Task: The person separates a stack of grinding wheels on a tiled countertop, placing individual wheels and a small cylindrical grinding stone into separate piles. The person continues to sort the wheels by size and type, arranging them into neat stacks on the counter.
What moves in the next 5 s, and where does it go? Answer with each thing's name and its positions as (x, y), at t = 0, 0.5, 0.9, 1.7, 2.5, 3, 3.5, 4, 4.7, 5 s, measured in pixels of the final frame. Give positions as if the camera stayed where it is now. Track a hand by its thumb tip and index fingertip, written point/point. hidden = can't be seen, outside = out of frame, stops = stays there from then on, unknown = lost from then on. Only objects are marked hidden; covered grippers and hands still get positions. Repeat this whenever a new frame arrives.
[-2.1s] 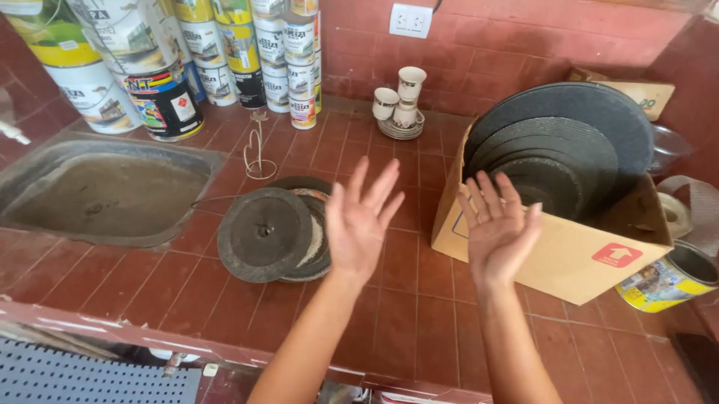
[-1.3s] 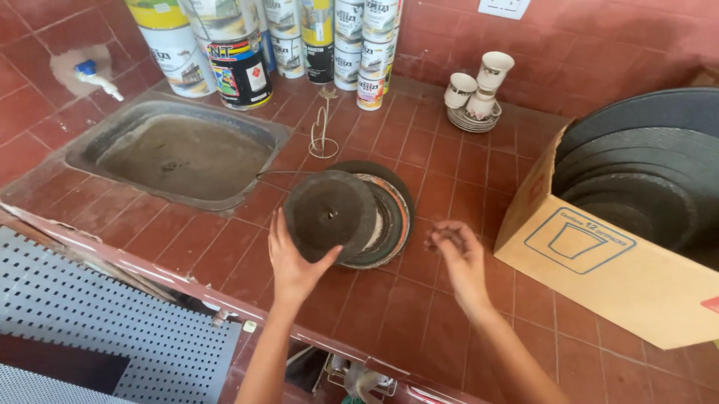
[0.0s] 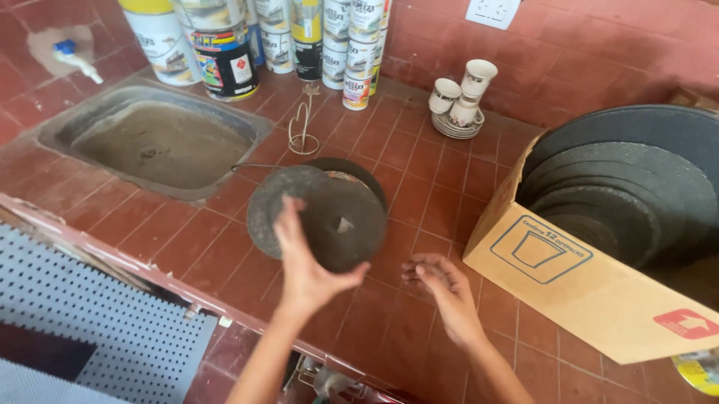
medium dark grinding disc: (342, 224) (396, 252) (419, 248) (405, 252) stops
large worn grey grinding disc: (281, 208) (281, 208) (281, 208) (283, 206) (222, 198) (214, 196) (232, 163) (379, 187) (360, 181) (352, 178)
small dark disc with green and yellow label: hidden hidden hidden hidden hidden hidden hidden (220, 196) (164, 166) (255, 206)
stack of large grinding wheels on a wire: (343, 180) (343, 180) (343, 180) (304, 177) (239, 176) (221, 188) stops
left hand: (365, 265)/(284, 198) (388, 300)/(332, 241) (261, 224)/(217, 199) (276, 195)/(277, 182) (199, 206)/(182, 203) (175, 210)/(180, 216) (156, 192)/(156, 178) (243, 225)/(194, 176) (201, 196)/(124, 149) (281, 248)/(235, 176)
right hand: (419, 271)/(411, 262) (424, 266)/(424, 263) (437, 253)/(452, 253) (346, 212)/(380, 214) (281, 193)/(309, 190) (259, 206)/(276, 195) (284, 190)/(297, 183) (401, 202)/(419, 205) (385, 198)/(391, 198) (327, 212)/(321, 217)

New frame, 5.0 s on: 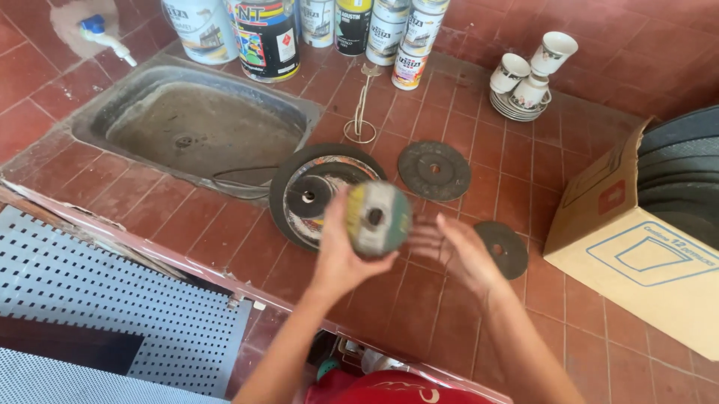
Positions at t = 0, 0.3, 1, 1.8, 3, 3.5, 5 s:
small dark disc with green and yellow label: (376, 218) (412, 241) (427, 244) (422, 274) stops
tiny black disc with red label: (308, 196) (308, 196) (306, 193) (382, 212) (387, 238) (383, 232) (417, 224)
small cylindrical grinding stone with pink and blue label: hidden hidden hidden (409, 215) (513, 186) (526, 198) (526, 198)
left hand: (397, 259)/(345, 182) (387, 260)/(353, 202) (324, 213)/(265, 165) (369, 215)/(385, 200) (380, 247)/(386, 219) (353, 231)/(390, 219) (372, 252)/(365, 220)
right hand: (436, 217)/(421, 219) (435, 251)/(435, 248) (447, 258)/(446, 247) (432, 285)/(432, 259) (496, 207)/(507, 170) (495, 186)/(521, 158) (422, 241)/(417, 233)

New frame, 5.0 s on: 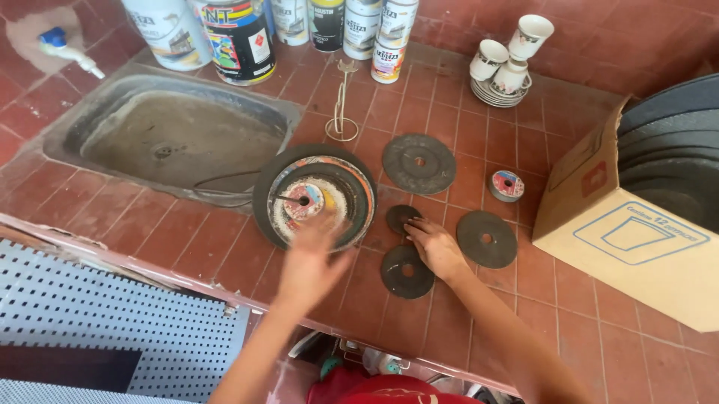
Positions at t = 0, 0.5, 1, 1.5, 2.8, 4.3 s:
small cylindrical grinding stone with worn label: (303, 201) (303, 201) (283, 196) (384, 241) (502, 169) (514, 174)
left hand: (356, 252)/(347, 220) (330, 220)/(256, 187) (305, 208)/(235, 187) (394, 264)/(364, 211) (370, 283)/(351, 247) (338, 238)/(271, 191)
right hand: (409, 235)/(404, 227) (434, 251)/(432, 242) (446, 258)/(443, 249) (409, 269)/(412, 240) (487, 171)/(510, 169) (472, 198)/(498, 175)

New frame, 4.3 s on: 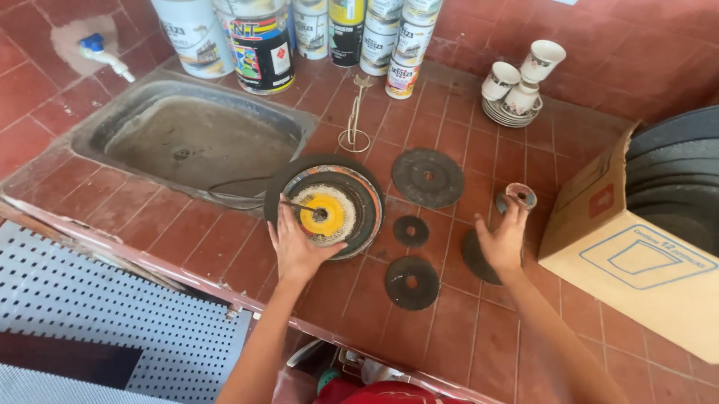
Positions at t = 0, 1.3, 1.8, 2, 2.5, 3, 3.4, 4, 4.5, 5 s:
yellow and white disc with olive mesh back: (320, 214) (409, 228) (500, 215) (494, 242) (491, 251) stops
black disc with metal hub: hidden (329, 210) (329, 210) (329, 210) (329, 210) (326, 210) (325, 211) (290, 195) (398, 220) (465, 245)
left hand: (344, 249)/(282, 199) (366, 212)/(414, 219) (344, 214)/(382, 212) (339, 234)/(341, 235) (332, 252)/(272, 198) (346, 250)/(283, 186) (344, 247)/(283, 189) (304, 229)/(237, 187) (409, 272)/(349, 192) (468, 298)/(436, 214)
right hand: (478, 217)/(505, 196) (450, 239)/(461, 212) (530, 231)/(537, 220) (521, 248)/(530, 242) (517, 257)/(528, 252) (515, 260)/(531, 249) (504, 257)/(519, 242) (499, 262)/(515, 249) (458, 252)/(449, 246) (488, 274)/(492, 268)

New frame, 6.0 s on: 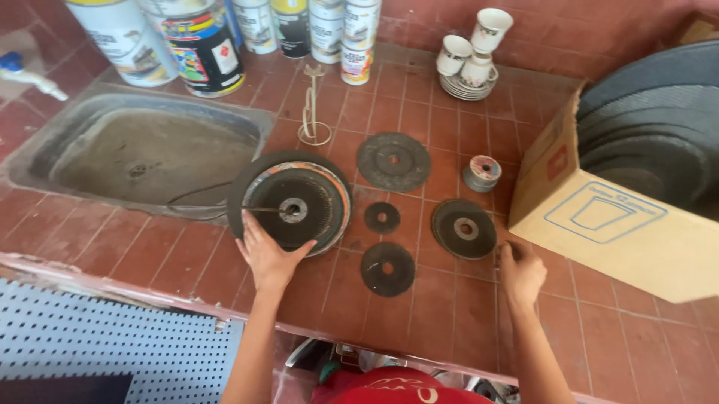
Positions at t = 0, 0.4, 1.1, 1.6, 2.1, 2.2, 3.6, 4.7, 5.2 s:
black mesh disc with metal hub: (292, 210) (292, 210) (225, 195) (411, 238) (478, 219) (479, 220) (468, 228) stops
plain dark brown grinding disc: hidden hidden (295, 210) (295, 210) (295, 210) (295, 210) (285, 206) (349, 216) (417, 226)
left hand: (316, 247)/(242, 209) (324, 238)/(245, 201) (272, 227)/(155, 200) (426, 292)/(378, 206) (342, 249)/(293, 224) (331, 242)/(274, 218) (314, 236)/(241, 187) (376, 261)/(305, 179) (416, 274)/(386, 189)
right hand: (503, 244)/(506, 243) (501, 256)/(499, 248) (480, 257)/(483, 248) (445, 246)/(442, 237) (506, 235)/(508, 227) (506, 235)/(507, 228) (485, 241)/(494, 230) (429, 241)/(428, 234) (449, 244)/(447, 242)

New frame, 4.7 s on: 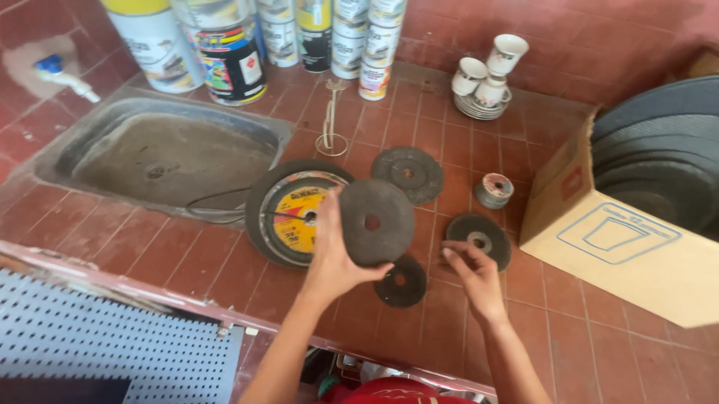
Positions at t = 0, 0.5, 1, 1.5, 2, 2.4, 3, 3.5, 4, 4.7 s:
plain dark brown grinding disc: (372, 222) (436, 236) (480, 242) stops
DeWalt disc with yellow label and black back: (303, 219) (303, 219) (303, 219) (303, 219) (310, 217) (296, 212) (367, 225) (401, 244) (408, 176) (409, 176)
left hand: (392, 269)/(329, 186) (429, 284)/(405, 199) (341, 252)/(269, 200) (335, 256)/(263, 207) (337, 253)/(270, 198) (325, 251)/(242, 195) (286, 230)/(365, 208) (364, 244)/(367, 256) (331, 259)/(263, 224) (339, 255)/(269, 203)
right hand: (443, 252)/(442, 246) (462, 256)/(459, 254) (505, 263)/(509, 267) (512, 263)/(517, 258) (511, 268)/(516, 260) (504, 266)/(511, 261) (412, 252)/(421, 224) (427, 258)/(421, 255) (424, 187)/(426, 187) (414, 187)/(440, 189)

